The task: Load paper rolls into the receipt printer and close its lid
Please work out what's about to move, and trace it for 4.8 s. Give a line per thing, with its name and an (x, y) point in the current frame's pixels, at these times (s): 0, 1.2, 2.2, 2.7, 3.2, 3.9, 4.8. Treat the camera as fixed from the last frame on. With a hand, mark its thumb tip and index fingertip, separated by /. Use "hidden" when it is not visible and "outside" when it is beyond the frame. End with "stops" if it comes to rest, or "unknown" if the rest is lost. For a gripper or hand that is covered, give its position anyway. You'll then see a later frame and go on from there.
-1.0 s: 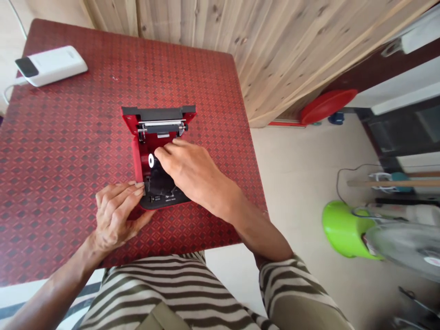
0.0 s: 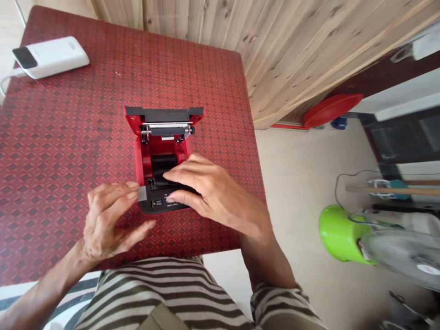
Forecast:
dark paper roll with white core: (164, 166) hidden hidden (167, 165) (160, 169) (163, 170) (199, 146)
left hand: (150, 213)/(137, 190) (160, 205)/(180, 190) (146, 207)/(146, 204) (154, 209)/(147, 194) (154, 208)/(147, 199) (150, 204)/(145, 197) (154, 201)/(150, 193)
right hand: (166, 191)/(163, 184) (178, 199)/(168, 195) (199, 160)/(193, 159) (205, 157)/(200, 156) (162, 151)/(155, 156) (172, 165)/(160, 159) (210, 175)/(207, 163)

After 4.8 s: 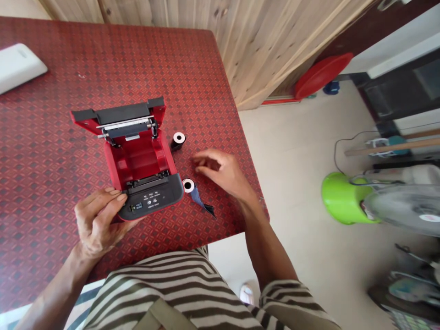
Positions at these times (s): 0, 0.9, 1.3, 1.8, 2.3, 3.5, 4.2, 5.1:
red and black receipt printer with hinged lid: (137, 164) (145, 166) (147, 165) (144, 166) (145, 166) (139, 166) stops
dark paper roll with white core: (188, 187) (136, 168) stops
left hand: (140, 206)/(126, 199) (141, 212)/(124, 200) (139, 212)/(125, 201) (140, 211)/(124, 199) (139, 210)/(126, 199) (135, 202)/(121, 179) (134, 191)/(138, 165) (127, 181)/(132, 178)
right hand: (194, 168)/(189, 157) (137, 163)/(136, 166) (138, 158)/(136, 163) (138, 190)/(133, 192) (139, 186)/(134, 187) (145, 186)/(140, 188) (150, 173)/(142, 183) (144, 177)/(143, 181)

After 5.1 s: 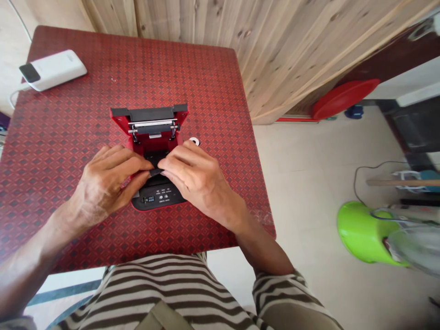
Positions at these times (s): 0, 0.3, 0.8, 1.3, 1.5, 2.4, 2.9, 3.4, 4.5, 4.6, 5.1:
dark paper roll with white core: (157, 162) (158, 163) (158, 163) hidden hidden hidden hidden hidden (152, 158) (152, 157) (151, 148)
left hand: (146, 173)/(150, 171) (143, 183)/(148, 178) (152, 170)/(134, 102) (161, 220)/(154, 173) (162, 213)/(158, 177) (139, 205)/(140, 202) (138, 198)/(140, 189) (138, 196)/(131, 178) stops
right hand: (162, 171)/(160, 175) (162, 184)/(157, 184) (162, 192)/(157, 188) (167, 199)/(162, 194) (167, 198)/(162, 193) (198, 191)/(186, 185) (196, 183)/(184, 181) (202, 179)/(192, 173) (154, 147)/(152, 152) (155, 148)/(152, 153) (159, 149)/(149, 146)

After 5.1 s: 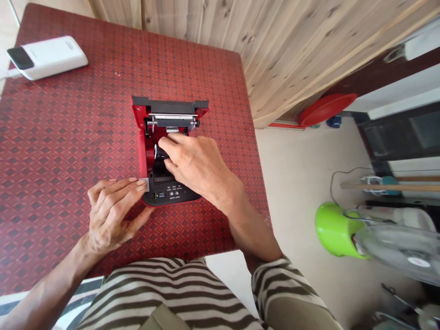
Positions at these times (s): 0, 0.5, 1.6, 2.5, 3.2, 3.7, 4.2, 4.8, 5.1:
dark paper roll with white core: (204, 148) (204, 148) (218, 145) (163, 160) (164, 160) (172, 160) hidden hidden hidden
dark paper roll with white core: (162, 152) (236, 169) (207, 184) stops
left hand: (149, 202)/(145, 187) (150, 202)/(145, 190) (148, 201)/(145, 189) (148, 203)/(147, 193) (151, 206)/(145, 190) (178, 166)/(158, 80) (176, 210)/(172, 169) (156, 206)/(151, 190) (147, 201)/(150, 195)
right hand: (170, 153)/(158, 149) (221, 181)/(231, 163) (209, 154)/(208, 138) (171, 157)/(160, 156) (169, 185)/(162, 179) (186, 180)/(176, 180) (186, 186)/(176, 186) (209, 159)/(205, 157) (208, 158)/(204, 158)

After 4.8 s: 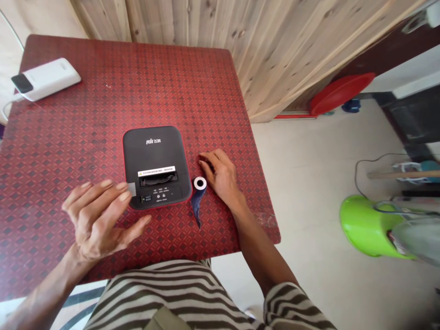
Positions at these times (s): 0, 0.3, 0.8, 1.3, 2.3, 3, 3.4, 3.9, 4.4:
dark paper roll with white core: hidden hidden hidden hidden hidden (197, 140) (188, 146) stops
dark paper roll with white core: (199, 185) (199, 185) (199, 185) (199, 185) (199, 185) (199, 185) (199, 185) (207, 173) (151, 164)

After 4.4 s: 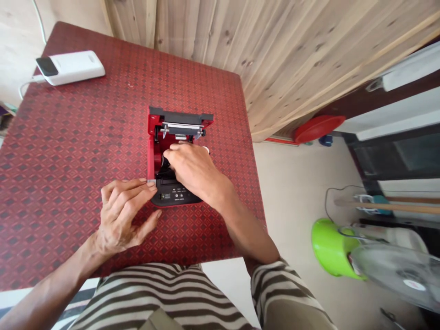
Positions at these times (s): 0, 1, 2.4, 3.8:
red and black receipt printer with hinged lid: (177, 161) (191, 162) (177, 167) (175, 162)
dark paper roll with white core: (168, 163) (178, 163) hidden (175, 166)
left hand: (157, 206)/(158, 189) (194, 183)/(174, 89) (154, 207)/(154, 194) (157, 204)/(158, 192)
right hand: (174, 156)/(167, 164) (189, 183)/(178, 183) (209, 178)/(203, 174) (198, 170)/(189, 168)

